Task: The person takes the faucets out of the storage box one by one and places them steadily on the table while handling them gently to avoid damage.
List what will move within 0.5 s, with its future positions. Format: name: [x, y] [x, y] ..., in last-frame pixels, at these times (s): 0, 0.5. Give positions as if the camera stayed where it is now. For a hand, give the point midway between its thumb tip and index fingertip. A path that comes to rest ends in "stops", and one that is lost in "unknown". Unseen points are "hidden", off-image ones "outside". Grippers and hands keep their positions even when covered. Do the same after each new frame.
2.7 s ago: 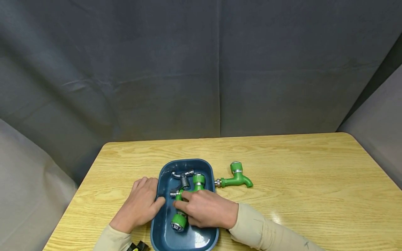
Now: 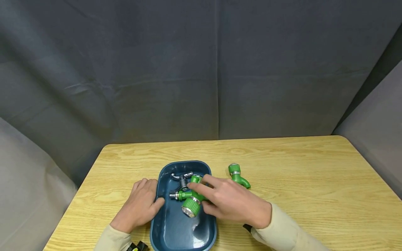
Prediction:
green plastic faucet: [198, 197] [208, 196]
right hand: [202, 192] [212, 191]

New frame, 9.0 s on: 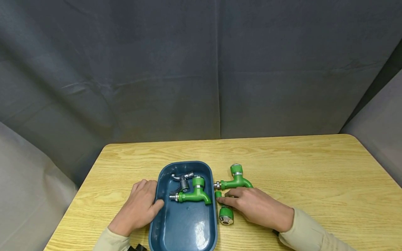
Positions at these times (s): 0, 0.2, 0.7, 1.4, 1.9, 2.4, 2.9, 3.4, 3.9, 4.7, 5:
right hand: [230, 200] [230, 200] [230, 200] [231, 200] [231, 200] [231, 200] [231, 200] [230, 200] [228, 198] [225, 196] [224, 195]

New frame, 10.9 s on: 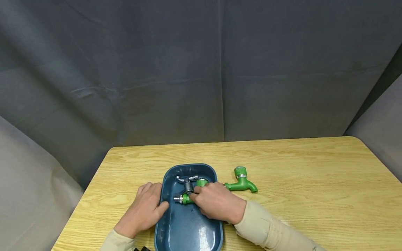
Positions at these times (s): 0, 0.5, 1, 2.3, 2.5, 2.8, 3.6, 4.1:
green plastic faucet: [200, 197] [199, 198] [199, 200] [198, 202] stops
right hand: [201, 198] [200, 197] [201, 200] [200, 202] [201, 202] [203, 205] [202, 207] [201, 202]

